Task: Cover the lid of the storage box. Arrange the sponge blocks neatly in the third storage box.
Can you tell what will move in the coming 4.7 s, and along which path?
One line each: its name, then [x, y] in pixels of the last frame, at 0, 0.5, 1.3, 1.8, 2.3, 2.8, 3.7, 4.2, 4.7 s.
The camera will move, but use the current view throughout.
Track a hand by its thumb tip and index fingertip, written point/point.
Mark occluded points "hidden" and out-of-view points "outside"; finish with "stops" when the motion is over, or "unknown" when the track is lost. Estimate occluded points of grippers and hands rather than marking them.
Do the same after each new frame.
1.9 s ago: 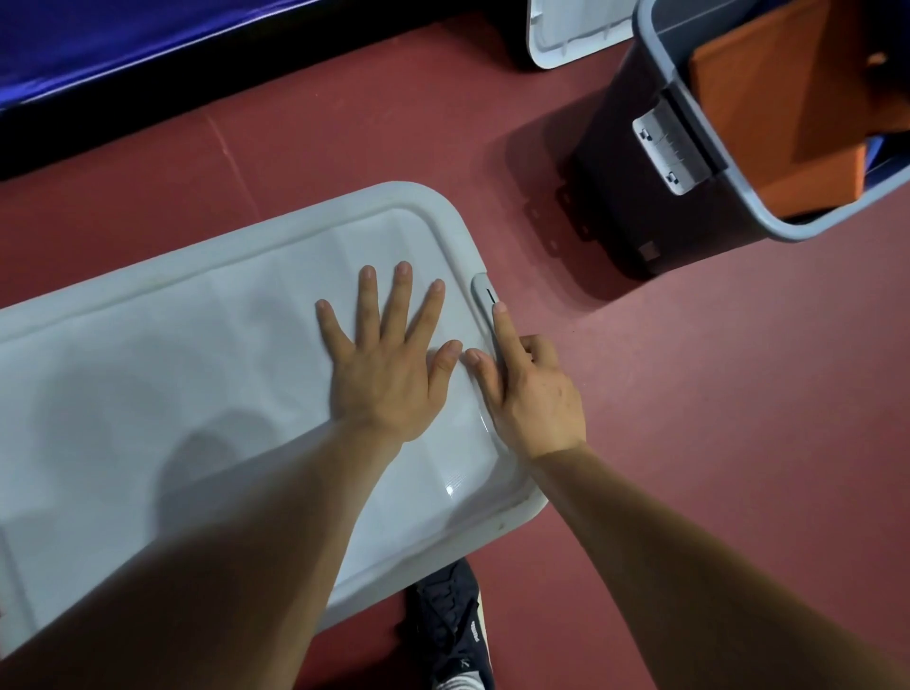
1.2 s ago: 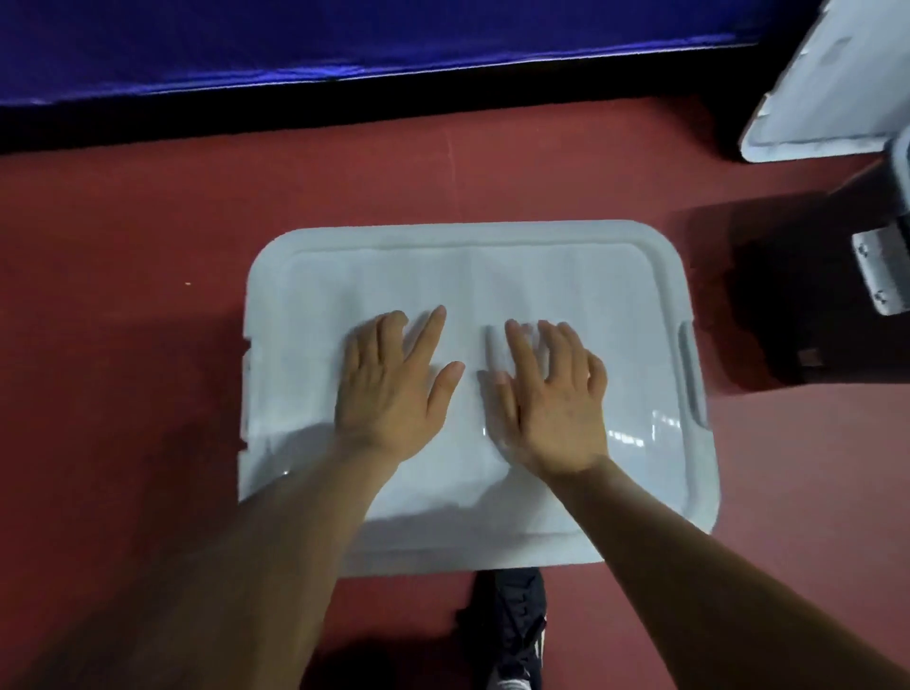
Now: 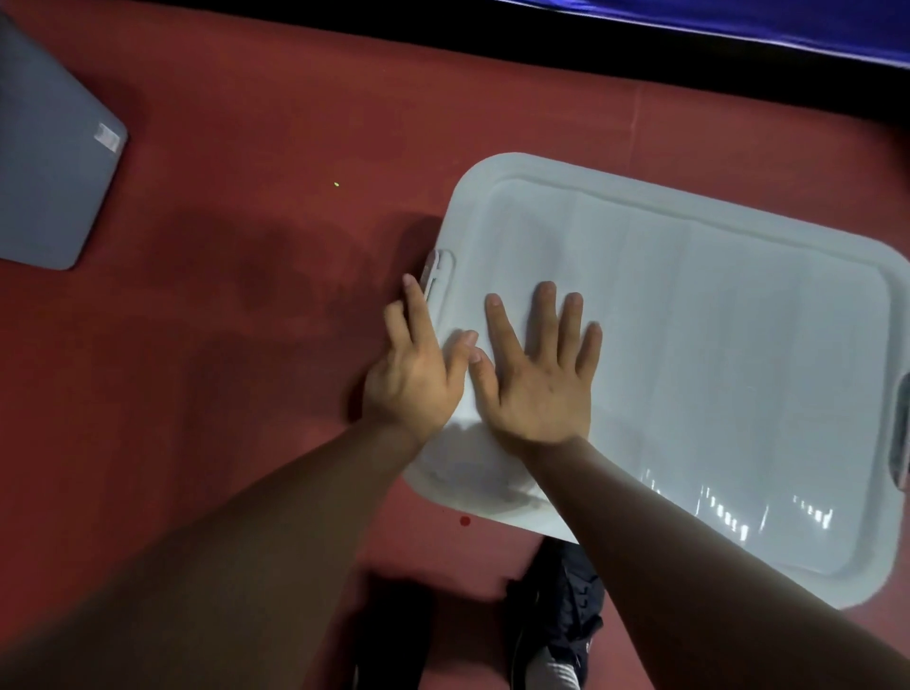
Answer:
left hand: [471, 331]/[411, 290] [461, 332]/[445, 288] [469, 336]/[431, 292] [679, 445]/[649, 354] outside outside outside outside outside
right hand: [480, 349]/[504, 297] [485, 350]/[503, 300] [503, 365]/[512, 318] [761, 497]/[794, 438] outside outside outside outside outside

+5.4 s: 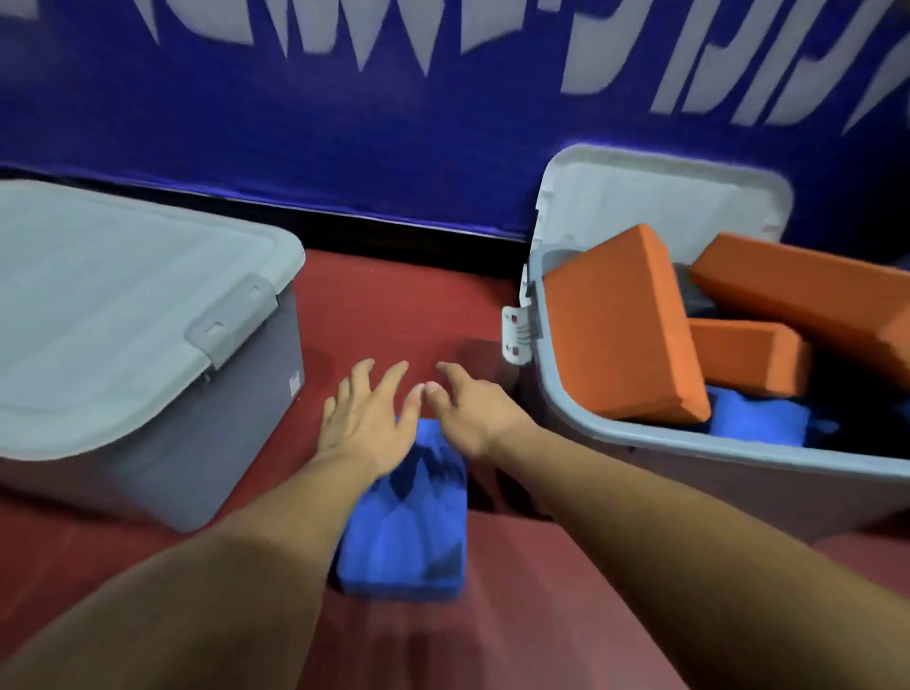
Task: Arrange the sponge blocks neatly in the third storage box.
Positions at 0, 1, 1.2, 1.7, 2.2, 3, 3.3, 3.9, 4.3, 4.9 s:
orange sponge block: [626, 330] [628, 314] [624, 307] [521, 185] [400, 404] [396, 527] stops
orange sponge block: [748, 357] [748, 357] [748, 357] [748, 357] [748, 357] [748, 357] [657, 336] [647, 254] [483, 169] [373, 369]
left hand: [414, 389]/[399, 361] [594, 332]/[566, 286] [580, 326]/[554, 277] [485, 250]/[452, 185] [404, 395]/[379, 348] [505, 310]/[476, 279] [629, 335]/[601, 289] [578, 321]/[560, 268] [475, 257]/[435, 201] [383, 346]/[344, 294]
right hand: [432, 383]/[444, 364] [627, 320]/[657, 275] [635, 300]/[662, 252] [556, 220]/[583, 152] [430, 397]/[445, 351] [570, 313]/[565, 278] [669, 357]/[677, 303] [656, 287]/[674, 242] [539, 180]/[571, 117] [411, 339]/[446, 291]

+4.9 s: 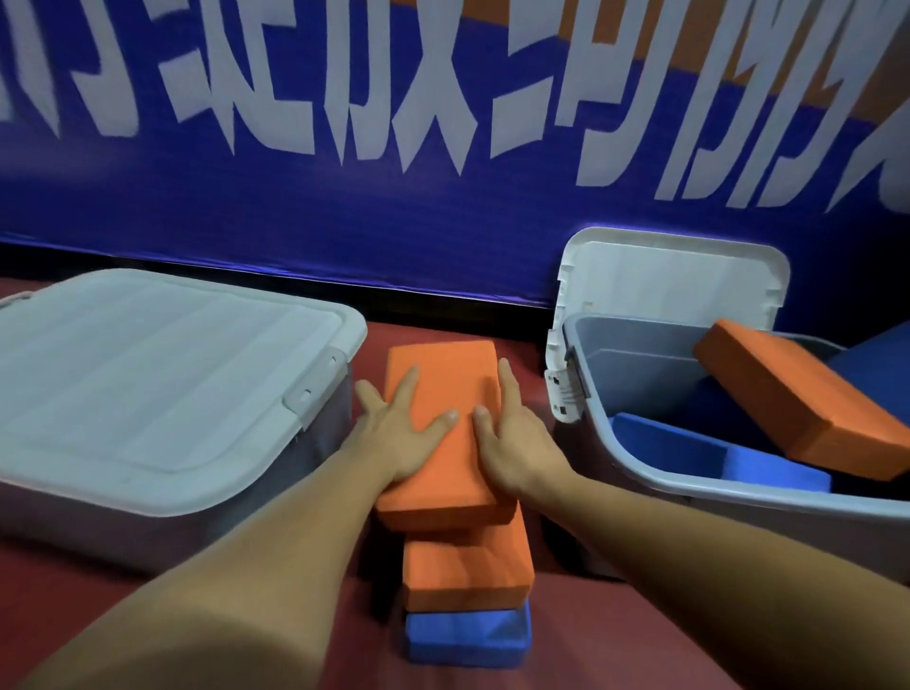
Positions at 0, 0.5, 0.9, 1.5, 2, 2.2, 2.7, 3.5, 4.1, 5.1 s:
orange sponge block: [445, 431] [498, 406] stops
orange sponge block: [803, 398] [803, 398] [818, 391] [790, 390] [728, 337] [606, 336] [465, 427] [442, 432] stops
blue sponge block: [718, 458] [718, 458] [718, 458] [718, 458] [718, 458] [718, 458] [718, 458] [718, 458] [767, 455] [460, 375]
left hand: [454, 410]/[413, 364] [516, 369]/[486, 337] [689, 371]/[647, 339] [820, 394]/[775, 367] [753, 336]/[712, 313] [611, 325]/[583, 305] [447, 407]/[438, 390] [703, 392]/[665, 364] [730, 420]/[704, 417] [449, 351]/[423, 371]
right hand: [480, 403]/[506, 360] [559, 384]/[561, 372] [724, 372]/[754, 341] [831, 390]/[863, 368] [757, 337]/[781, 324] [621, 334]/[649, 319] [455, 442]/[496, 400] [717, 400]/[738, 390] [752, 424]/[765, 422] [483, 375]/[512, 374]

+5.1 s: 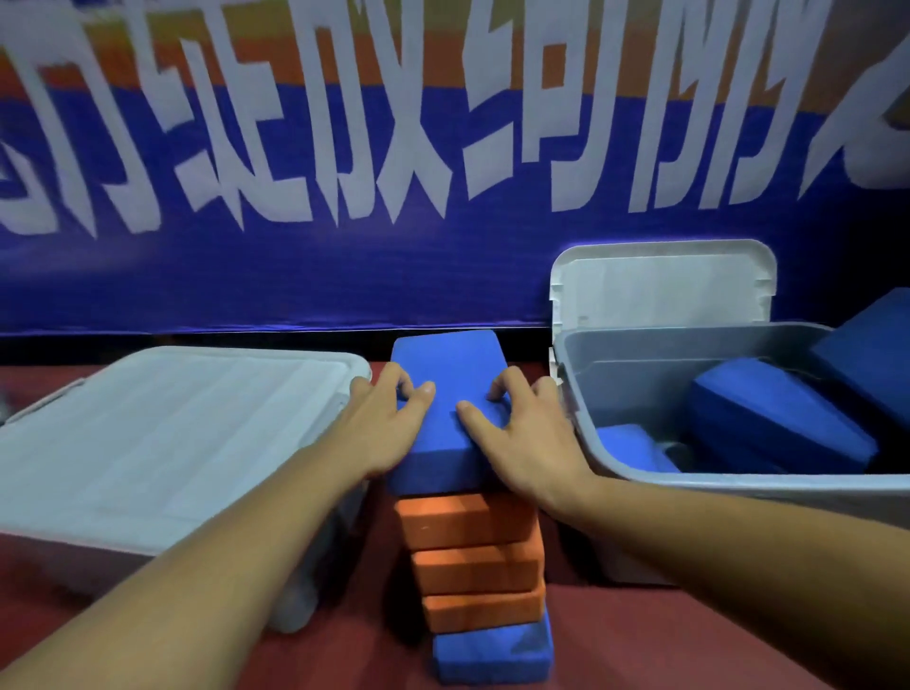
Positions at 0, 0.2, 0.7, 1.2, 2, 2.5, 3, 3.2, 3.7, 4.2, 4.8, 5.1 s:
blue sponge block: [449, 405] [450, 408] [416, 422] stops
blue sponge block: [633, 450] [633, 450] [633, 450] [633, 450] [632, 472] [650, 434] [661, 364] [642, 364] [615, 368] [635, 356] [649, 302] [649, 302]
blue sponge block: [874, 356] [874, 356] [874, 356] [874, 356] [874, 356] [874, 356] [874, 356] [874, 356] [874, 356] [874, 356] [874, 356] outside
left hand: [431, 386]/[412, 406] [443, 386]/[424, 384] [641, 361]/[617, 342] [662, 396]/[632, 380] [642, 449]/[605, 435] [653, 414]/[617, 420] [646, 346]/[637, 328] [624, 347]/[614, 335] [619, 361]/[598, 359] [618, 347]/[593, 340] [894, 295]/[860, 281] outside
right hand: [461, 404]/[489, 400] [471, 398]/[492, 405] [665, 356]/[668, 363] [696, 400]/[701, 393] [670, 471]/[672, 454] [672, 402]/[667, 390] [662, 345]/[660, 338] [647, 348]/[645, 339] [617, 370]/[614, 363] [646, 357]/[641, 351] outside outside

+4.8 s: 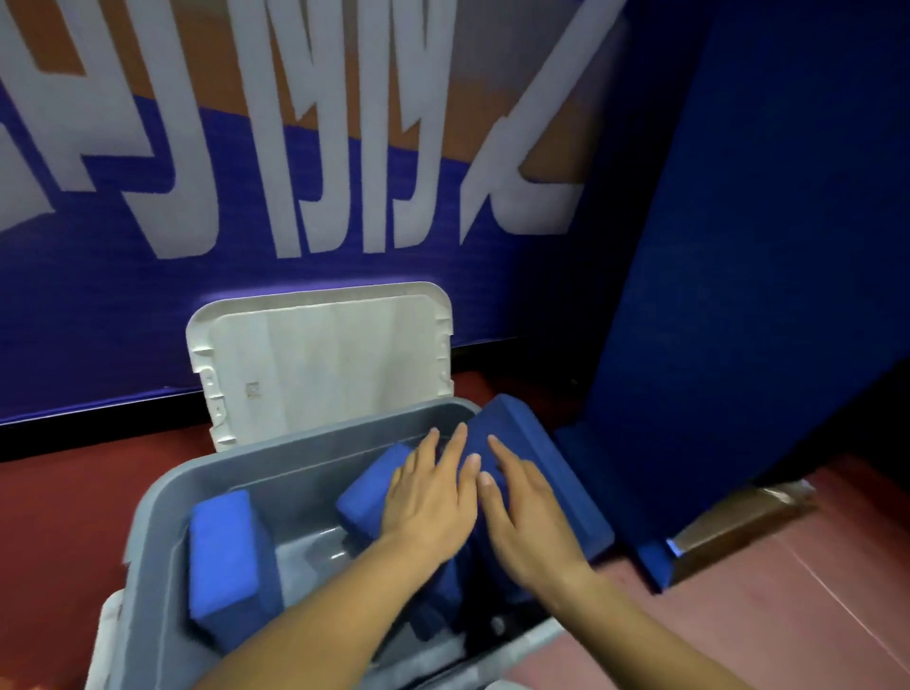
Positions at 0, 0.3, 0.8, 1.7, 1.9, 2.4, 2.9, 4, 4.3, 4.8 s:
blue sponge block: [537, 481] [511, 487] [495, 483] [231, 613] [204, 659] [202, 687] outside outside [215, 650] [215, 650]
blue sponge block: [381, 498] [381, 498] [381, 498] [381, 498] [381, 498] [381, 498] [381, 498] [381, 498] [381, 498] [407, 517]
left hand: [470, 456]/[456, 418] [522, 480]/[506, 443] [516, 497]/[510, 459] [152, 529]/[207, 512] [143, 570]/[165, 542] [168, 606]/[185, 554] [174, 622]/[164, 627] [246, 597]/[225, 578] [315, 547]/[308, 545] [434, 515]/[417, 486]
right hand: [481, 475]/[492, 437] [558, 469]/[563, 442] [519, 490]/[539, 457] [236, 523]/[244, 489] [202, 559]/[225, 518] [208, 587]/[241, 555] [215, 611]/[236, 574] [274, 561]/[281, 536] [346, 519]/[361, 490] [461, 506]/[476, 487]

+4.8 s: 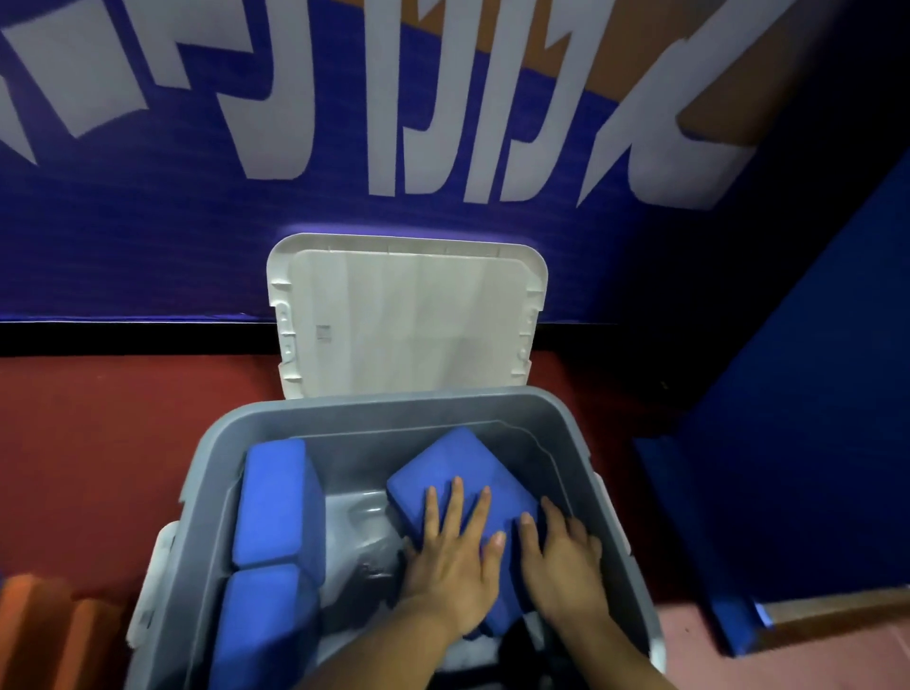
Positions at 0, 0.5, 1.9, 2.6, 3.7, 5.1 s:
blue sponge block: [466, 515] [415, 531] [340, 485] [343, 478] stops
blue sponge block: [480, 635] [480, 635] [480, 635] [471, 522] [440, 608] [332, 652]
left hand: [506, 536]/[484, 484] [447, 510]/[428, 472] [333, 502]/[336, 486] [393, 499]/[385, 460] [423, 528]/[394, 471] [332, 592]/[308, 573]
right hand: [529, 517]/[547, 496] [486, 504]/[489, 486] [343, 476]/[364, 442] [448, 476]/[461, 450] [463, 512]/[466, 478] [342, 571]/[382, 539]

